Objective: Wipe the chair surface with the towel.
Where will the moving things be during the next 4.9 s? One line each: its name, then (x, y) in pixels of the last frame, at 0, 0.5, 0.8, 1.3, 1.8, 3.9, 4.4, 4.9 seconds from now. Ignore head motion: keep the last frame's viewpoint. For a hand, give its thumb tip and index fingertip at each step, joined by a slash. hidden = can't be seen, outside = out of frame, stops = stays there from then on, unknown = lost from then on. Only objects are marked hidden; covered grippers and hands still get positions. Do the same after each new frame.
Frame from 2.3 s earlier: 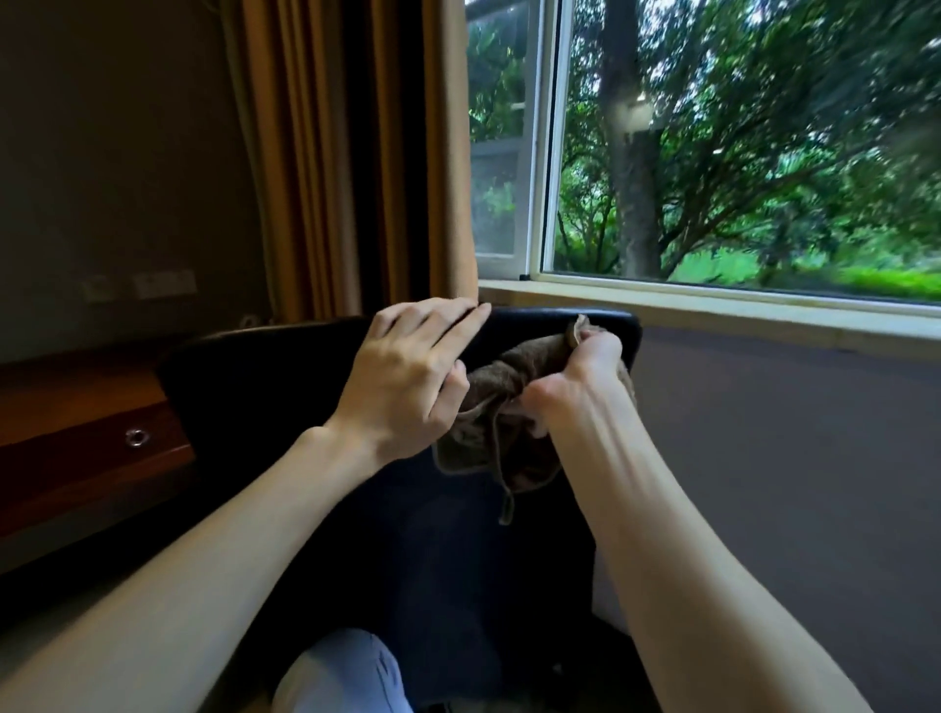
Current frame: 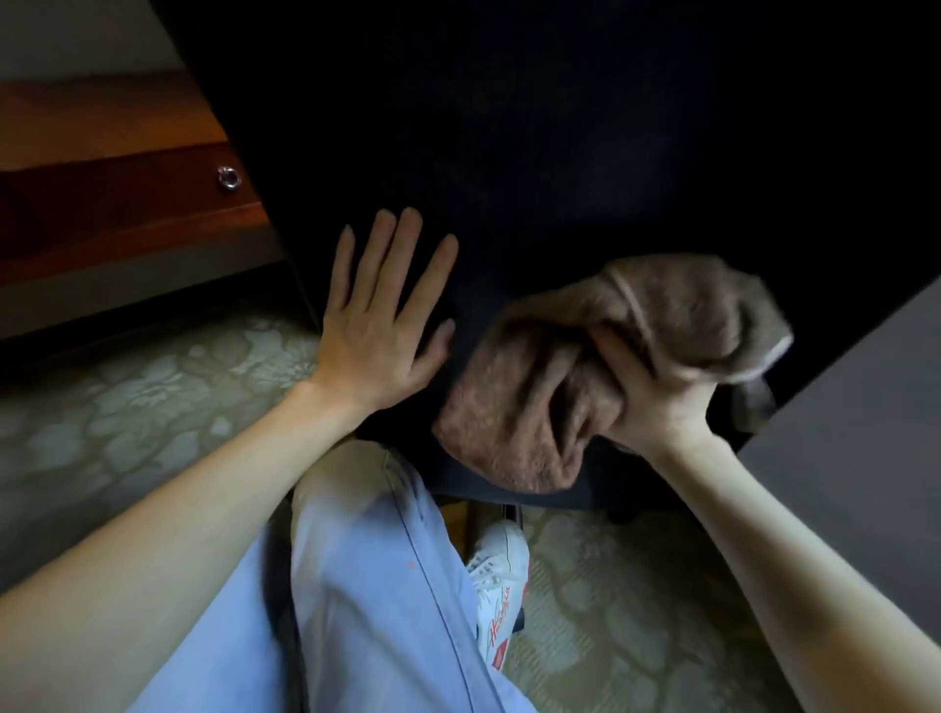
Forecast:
brown towel: (595, 360) (577, 381) (567, 393) (551, 411) (650, 137) (533, 295) (493, 333) (448, 495)
black leather swivel chair: (559, 191) (559, 191) (559, 191) (559, 191) (559, 191) (516, 430) (681, 253) (550, 300)
left hand: (449, 306)/(435, 224) (442, 314)/(437, 241) (445, 314)/(441, 243) (433, 325)/(438, 241) (302, 209)/(210, 110) (183, 203)/(329, 230) (227, 238)/(391, 278) (236, 231)/(387, 290)

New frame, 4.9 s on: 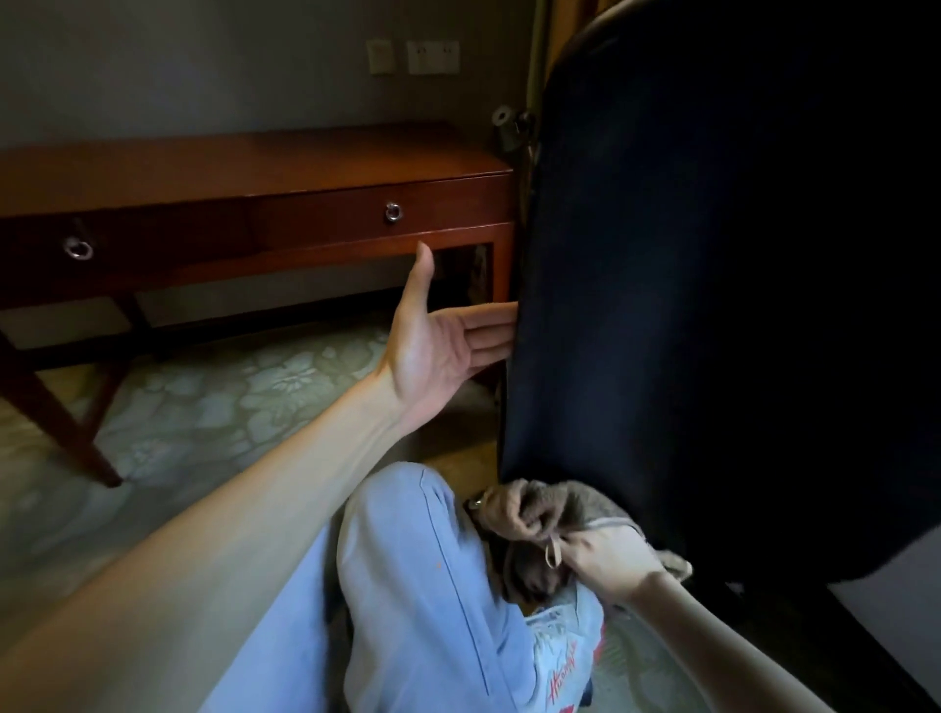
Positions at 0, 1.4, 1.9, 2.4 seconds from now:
brown towel: (544, 529) hidden hidden (775, 578)
black leather swivel chair: (691, 353) (688, 482) (728, 450) (788, 437)
left hand: (430, 256)/(533, 320) (696, 298)/(789, 409) (680, 314)/(704, 379) (602, 339)/(622, 390)

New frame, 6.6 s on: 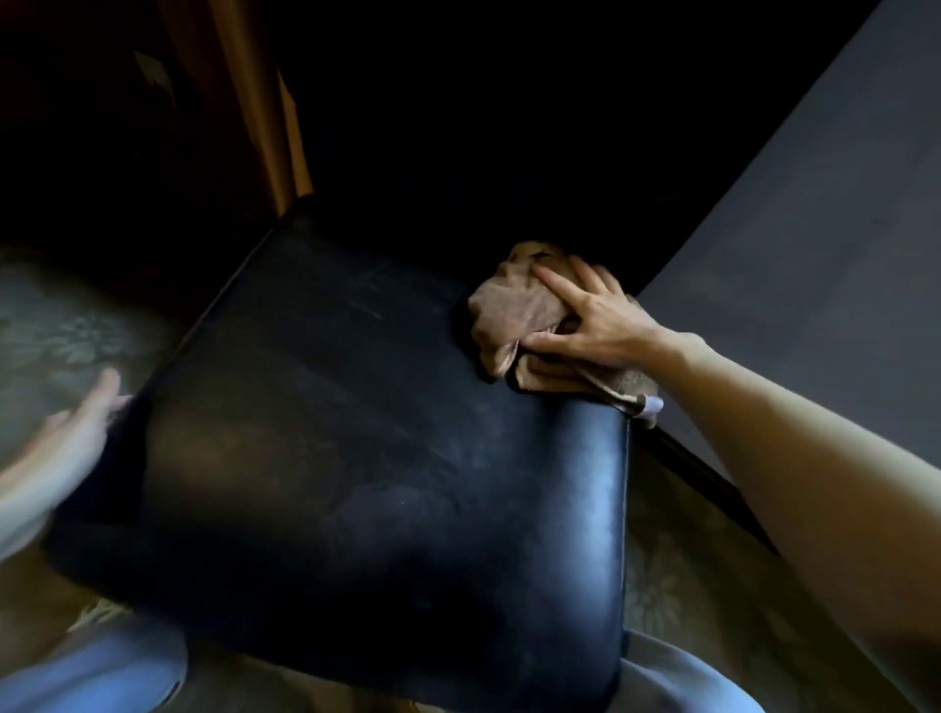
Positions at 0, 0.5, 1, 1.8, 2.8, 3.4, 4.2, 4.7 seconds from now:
brown towel: hidden hidden (441, 603) (533, 418) (395, 638) (604, 502) (298, 607) (437, 349)
black leather swivel chair: hidden hidden (452, 346) (452, 346) (519, 372) (424, 310) (393, 305) (323, 291)

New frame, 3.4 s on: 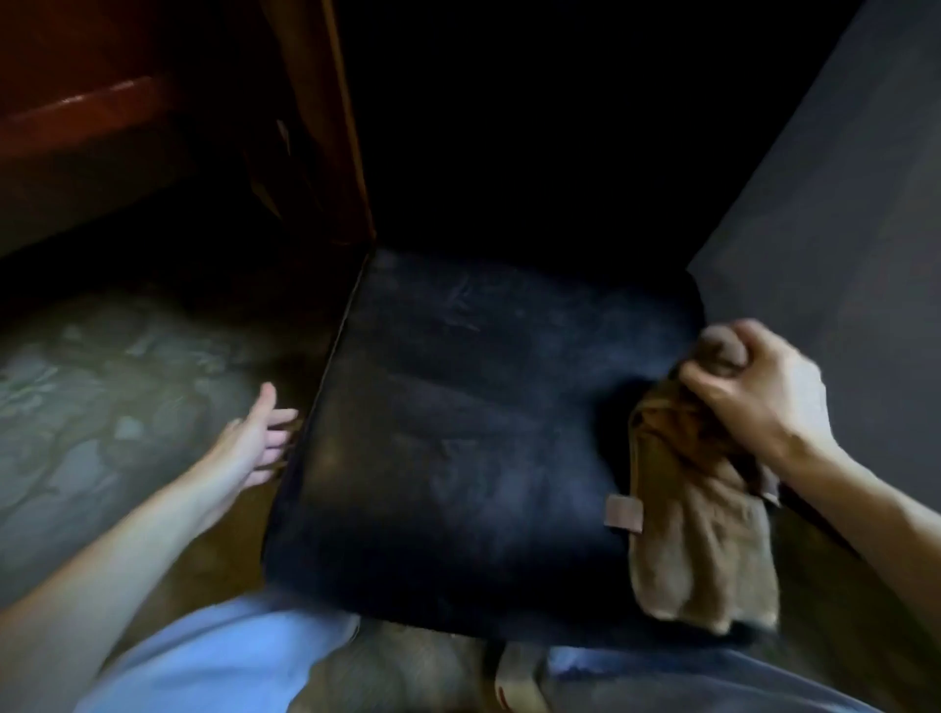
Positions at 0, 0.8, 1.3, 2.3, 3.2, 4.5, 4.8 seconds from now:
brown towel: (698, 492) (430, 561) (531, 352) (383, 535) (462, 608) (459, 581) (360, 513)
black leather swivel chair: (522, 316) (492, 314) (428, 304) (468, 298) (428, 268) stops
left hand: (269, 386)/(294, 414) (335, 446)/(364, 483) (343, 450)/(347, 453) (280, 429)/(350, 461) (240, 431)/(335, 440) (308, 462)/(384, 477) unknown
right hand: (680, 366)/(713, 343) (390, 635)/(390, 569) (483, 352)/(521, 274) (402, 551)/(372, 496) (481, 686)/(470, 639) (373, 672)/(421, 585) (372, 512)/(390, 453)

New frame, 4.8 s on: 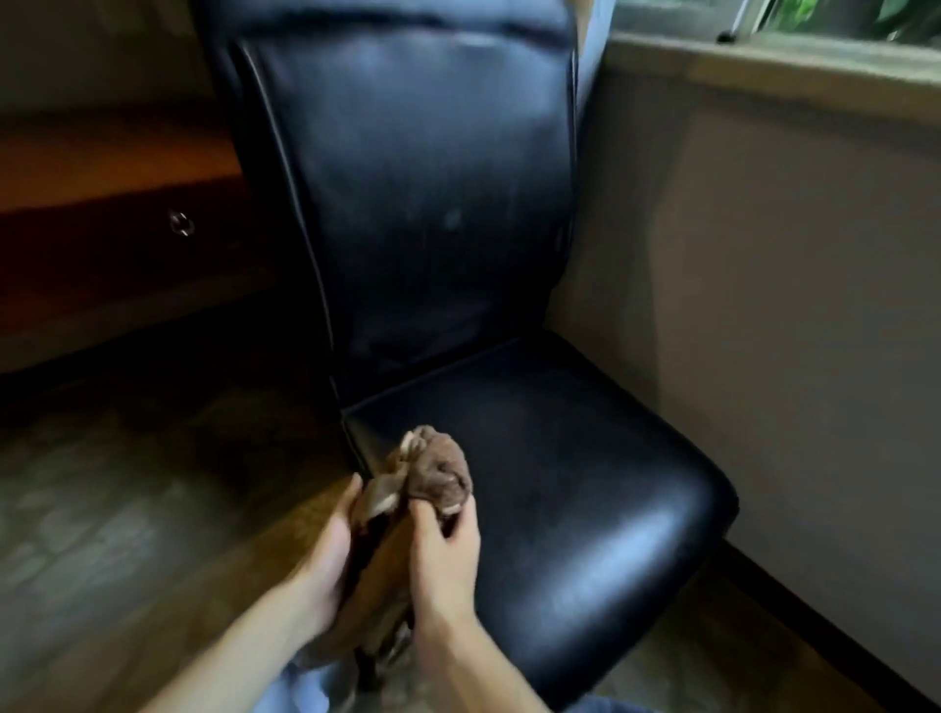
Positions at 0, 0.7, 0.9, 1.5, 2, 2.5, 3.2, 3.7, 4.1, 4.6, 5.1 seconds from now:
brown towel: (404, 507) (312, 522) (292, 520) (377, 506) (398, 550) (431, 621) (516, 386) (458, 344) (363, 421) (441, 335) (350, 432)
right hand: (411, 508)/(427, 470) (342, 493)/(306, 486) (428, 480)/(419, 461) (513, 532)/(513, 517) (525, 521)/(511, 515) (509, 498)/(501, 515) (524, 370)/(528, 371) (429, 353)/(458, 337) (364, 437)/(356, 411) (434, 331)/(438, 319) (344, 442)/(342, 429)

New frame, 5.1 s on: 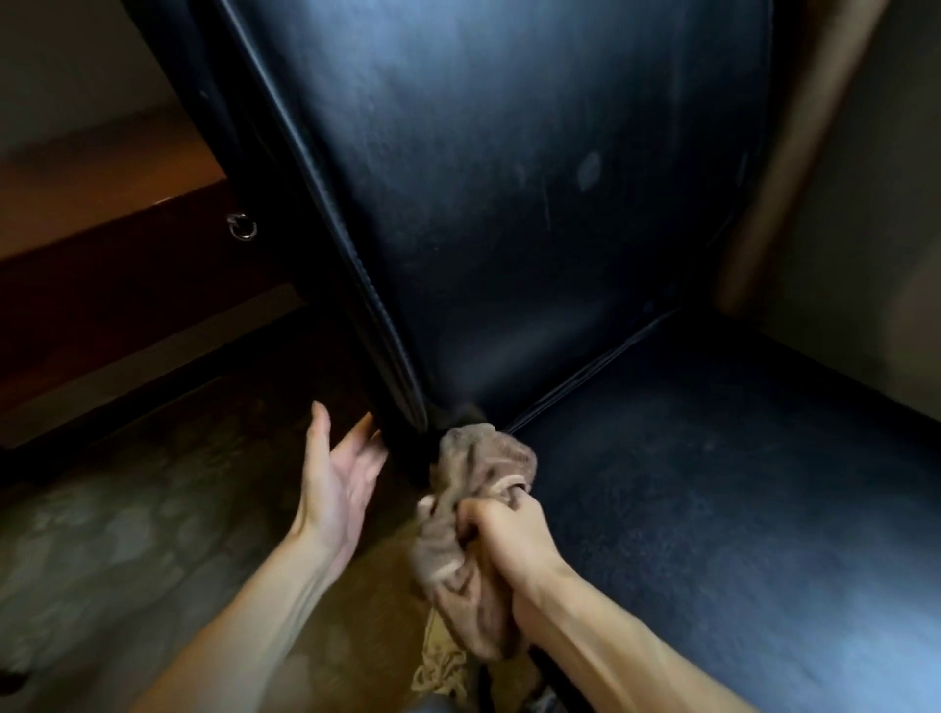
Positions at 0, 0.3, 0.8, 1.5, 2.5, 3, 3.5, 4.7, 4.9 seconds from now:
brown towel: (468, 515) (428, 500) (443, 464) (728, 354) (631, 303) (604, 265) (535, 165) (419, 424) hidden
black leather swivel chair: (573, 353) (573, 353) (573, 353) (573, 353) (573, 353) (573, 353) (573, 353) (518, 119) (373, 420)
left hand: (326, 405)/(379, 407) (343, 410)/(401, 409) (313, 434)/(387, 434) (594, 420)/(589, 395) (613, 482)/(565, 415) unknown
right hand: (460, 531)/(456, 512) (419, 491)/(416, 477) (444, 433)/(425, 413) (703, 350)/(711, 341) (655, 282)/(630, 281) unknown

